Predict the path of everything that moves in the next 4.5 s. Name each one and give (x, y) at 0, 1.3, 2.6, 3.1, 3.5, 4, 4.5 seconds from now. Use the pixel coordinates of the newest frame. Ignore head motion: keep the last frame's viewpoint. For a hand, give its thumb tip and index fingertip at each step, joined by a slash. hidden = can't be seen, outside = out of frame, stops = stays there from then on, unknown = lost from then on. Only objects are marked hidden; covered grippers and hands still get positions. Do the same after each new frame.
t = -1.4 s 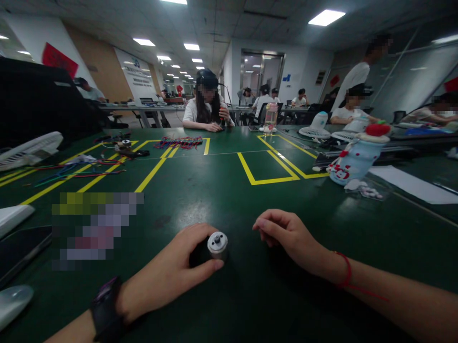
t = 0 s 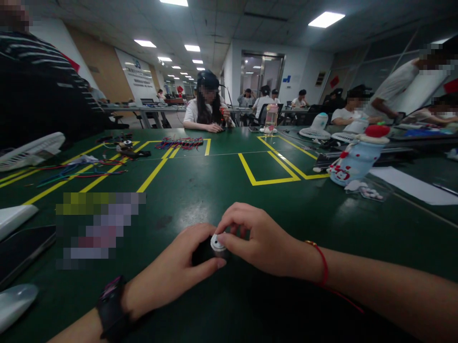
small metal pinion gear: (218, 236) (220, 237) (220, 237) (220, 237) (220, 237) (241, 245) (246, 252)
right hand: (222, 239)/(217, 237) (267, 203)/(262, 213) (260, 223)/(260, 231) (259, 224)/(258, 229) (229, 242)/(223, 231) (247, 247)/(242, 245) (256, 220)/(254, 222)

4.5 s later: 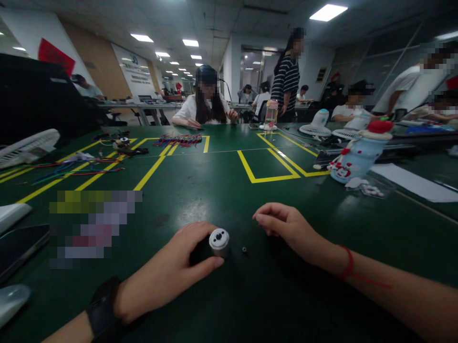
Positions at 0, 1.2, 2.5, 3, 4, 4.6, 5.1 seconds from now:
small metal pinion gear: (245, 251) (217, 239) (219, 238) (235, 231) (246, 252) (241, 240) (218, 238)
right hand: (255, 218)/(253, 220) (222, 241)/(217, 238) (246, 230)/(244, 232) (240, 234)/(237, 233) (259, 210)/(258, 215) (247, 245)/(242, 241) (225, 242)/(218, 237)

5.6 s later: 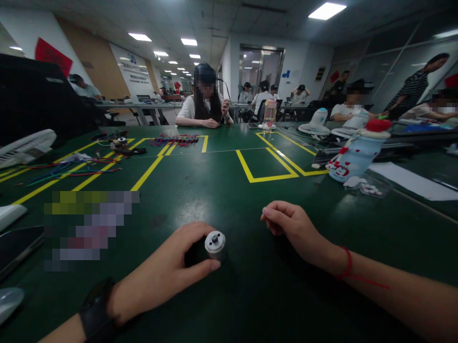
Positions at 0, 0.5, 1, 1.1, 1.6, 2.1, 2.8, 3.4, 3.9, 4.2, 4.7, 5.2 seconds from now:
small metal pinion gear: (215, 238) (215, 238) (214, 235) (220, 223) (242, 250) (242, 250) (232, 236) (216, 237) (216, 237) (216, 237) (214, 235) (241, 249)
right hand: (263, 209)/(263, 221) (254, 220)/(255, 229) (220, 238)/(216, 234) (225, 228)/(224, 225) (247, 255)/(242, 253) (258, 213)/(258, 216) (239, 242)/(233, 237) (231, 233)/(227, 228) (259, 214)/(257, 231) (259, 215)/(256, 232) (219, 239)/(214, 233) (246, 252)/(241, 251)

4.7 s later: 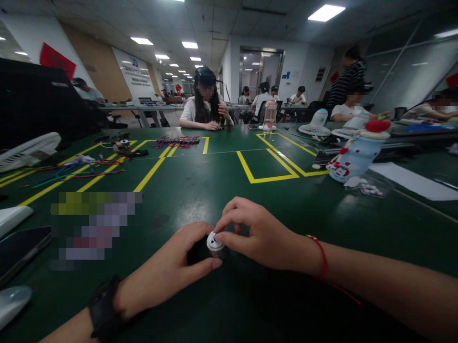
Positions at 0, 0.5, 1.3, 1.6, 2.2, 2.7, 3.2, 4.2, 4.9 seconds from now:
small metal pinion gear: (215, 234) (242, 249) (243, 250) (243, 250) (215, 236) (218, 237) (218, 237) (231, 233) (243, 252)
right hand: (220, 238)/(216, 233) (247, 252)/(242, 251) (258, 212)/(258, 218) (254, 229)/(251, 231) (221, 238)/(214, 234) (250, 224)/(246, 223) (257, 219)/(257, 225) (237, 237)/(231, 235) (275, 190)/(266, 194)

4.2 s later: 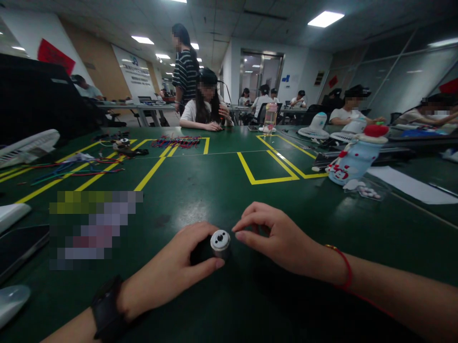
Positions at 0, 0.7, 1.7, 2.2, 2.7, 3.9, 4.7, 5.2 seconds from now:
small metal pinion gear: (233, 233) (245, 253) (245, 253) (221, 235) (221, 239) (221, 230) (241, 245) (244, 246)
left hand: (223, 259)/(226, 243) (223, 260)/(227, 238) (224, 262)/(226, 246) (223, 262)/(222, 247) (223, 262)/(225, 244) (226, 251)/(227, 235) (222, 252)/(223, 230) (219, 252)/(222, 227)
right hand: (239, 237)/(234, 235) (277, 192)/(268, 195) (251, 259)/(242, 247) (228, 239)/(221, 235) (245, 220)/(237, 213) (226, 232)/(216, 231) (245, 250)/(241, 246) (259, 206)/(256, 209)

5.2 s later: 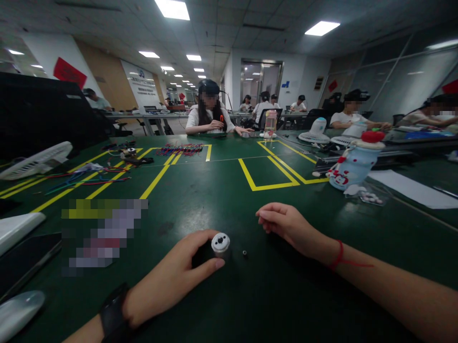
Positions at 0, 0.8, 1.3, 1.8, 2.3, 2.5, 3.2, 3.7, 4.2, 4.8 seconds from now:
small metal pinion gear: (245, 253) (234, 239) (219, 236) (222, 239) (222, 239) (222, 239) (235, 230) (242, 252) stops
right hand: (259, 213)/(256, 216) (239, 243)/(234, 240) (225, 240)/(221, 238) (248, 234)/(242, 232) (256, 220)/(257, 228) (256, 221)/(255, 229) (239, 235)/(235, 231) (246, 258)/(241, 252) (258, 215)/(256, 221) (248, 249)/(244, 243)

